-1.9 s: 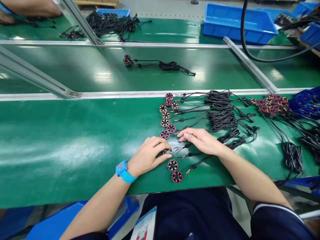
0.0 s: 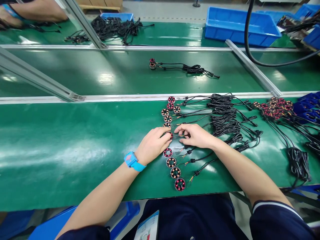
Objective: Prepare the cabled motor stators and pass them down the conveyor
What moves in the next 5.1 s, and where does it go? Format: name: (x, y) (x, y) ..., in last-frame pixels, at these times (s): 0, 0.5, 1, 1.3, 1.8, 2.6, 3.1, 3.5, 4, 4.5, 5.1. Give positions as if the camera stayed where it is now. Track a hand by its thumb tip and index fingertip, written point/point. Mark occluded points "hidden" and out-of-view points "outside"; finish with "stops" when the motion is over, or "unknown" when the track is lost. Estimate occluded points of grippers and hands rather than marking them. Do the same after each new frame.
pink stator with black cable: (170, 136) (172, 139) (169, 142) stops
pair of stators with black cables: (153, 64) (153, 64) (153, 64) (153, 64) (157, 52) (107, 112) (102, 113) (103, 116) (113, 117) (122, 114) (122, 118)
left hand: (171, 140)/(170, 138) (174, 142)/(173, 138) (165, 133)/(165, 136) (158, 123)/(158, 124) (157, 123)/(157, 121) (111, 116)/(108, 115) (116, 114)/(122, 110) (118, 114)/(114, 110) (121, 116)/(120, 114) (123, 116)/(129, 112) (129, 120)/(128, 122)
right hand: (182, 141)/(175, 135) (180, 132)/(177, 132) (183, 126)/(178, 120) (175, 80)/(175, 66) (174, 69)/(170, 66) (126, 122)/(113, 120) (154, 83)/(147, 85) (166, 83)/(164, 81) (173, 89)/(169, 87) (175, 88)/(172, 86) (179, 91)/(176, 87)

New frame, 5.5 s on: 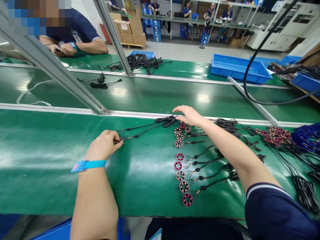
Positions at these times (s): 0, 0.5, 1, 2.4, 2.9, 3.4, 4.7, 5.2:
copper stator with black cable: (179, 143) (179, 144) (184, 146) (182, 153) stops
copper stator with black cable: (180, 137) (180, 137) (180, 137) (180, 142) (182, 142) (180, 145) stops
copper stator with black cable: (178, 131) (178, 131) (178, 131) (178, 131) (178, 131) (177, 132) (178, 139) (178, 139)
left hand: (121, 139)/(117, 140) (179, 149)/(179, 145) (185, 151)/(184, 148) (182, 146)/(181, 140) (185, 147)/(184, 141) (178, 135)/(177, 134) (185, 133)/(185, 131) (184, 135)/(182, 133)
right hand: (177, 118)/(174, 114) (191, 146)/(187, 139) (190, 142)/(188, 145) (188, 145)/(187, 143) (191, 138)/(187, 134) (192, 139)/(188, 131) (202, 129)/(196, 123) (192, 132)/(186, 128)

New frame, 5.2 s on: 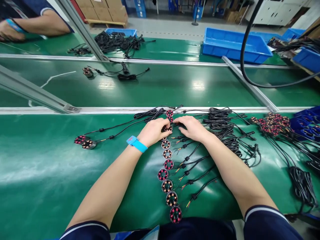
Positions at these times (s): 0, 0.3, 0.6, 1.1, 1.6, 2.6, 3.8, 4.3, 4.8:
copper stator with black cable: (169, 128) (167, 125) (169, 126) (171, 130) (172, 132) (173, 135) stops
pink stator with black cable: (170, 120) hidden hidden hidden (170, 121) (168, 123) (168, 129) stops
pink stator with black cable: (170, 114) (170, 114) (170, 114) (170, 114) (170, 114) (170, 114) (167, 118) (169, 120) (170, 121)
left hand: (171, 132)/(168, 129) (168, 128)/(170, 122) (169, 130)/(172, 121) (172, 132)/(174, 129) (174, 130)/(170, 132) (168, 128)/(170, 120) (168, 122)/(168, 119) (168, 123)/(171, 119) (170, 125)/(175, 118)
right hand: (180, 128)/(172, 123) (183, 123)/(176, 120) (187, 125)/(176, 121) (189, 127)/(185, 128) (182, 132)/(182, 129) (183, 126)/(179, 123) (183, 121)/(177, 113) (187, 121)/(179, 117) (181, 122)/(177, 121)

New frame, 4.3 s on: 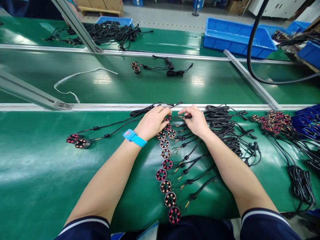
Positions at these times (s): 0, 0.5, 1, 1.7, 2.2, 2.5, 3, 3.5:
pink stator with black cable: (167, 118) (169, 119) (173, 121) (167, 119) (166, 124) (168, 127) (172, 122) (172, 122)
left hand: (167, 121)/(170, 116) (169, 123)/(174, 116) (172, 124)/(176, 118) (169, 122)/(168, 119) (168, 117)/(166, 116) (172, 124)/(167, 118) (176, 196)/(187, 181) (215, 205)/(222, 168)
right hand: (187, 119)/(178, 115) (180, 120)/(176, 119) (180, 115)/(180, 117) (182, 115)/(178, 104) (221, 92)/(220, 83) (210, 110)/(212, 103) (220, 127)/(221, 120) (231, 150)/(234, 141)

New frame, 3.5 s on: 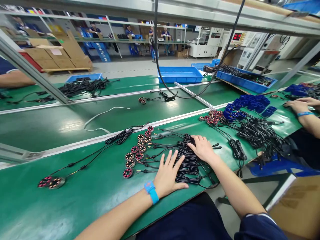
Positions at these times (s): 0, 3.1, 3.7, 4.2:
pair of stators with black cables: (142, 101) (167, 112) (135, 150) (118, 158)
left hand: (187, 188)/(183, 156) (165, 116)/(164, 117) (134, 161)/(134, 158) (122, 166)/(123, 164)

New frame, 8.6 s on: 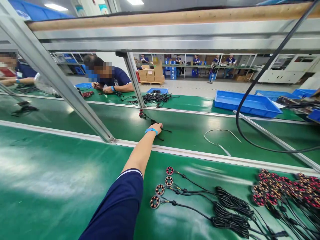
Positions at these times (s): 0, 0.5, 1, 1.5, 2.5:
pair of stators with black cables: (142, 114) (145, 114) (154, 124) (181, 153) (196, 146)
left hand: (162, 129)/(161, 126) (167, 127)/(165, 125) (176, 140)/(176, 137) (219, 180)/(219, 170) (187, 146)/(189, 139)

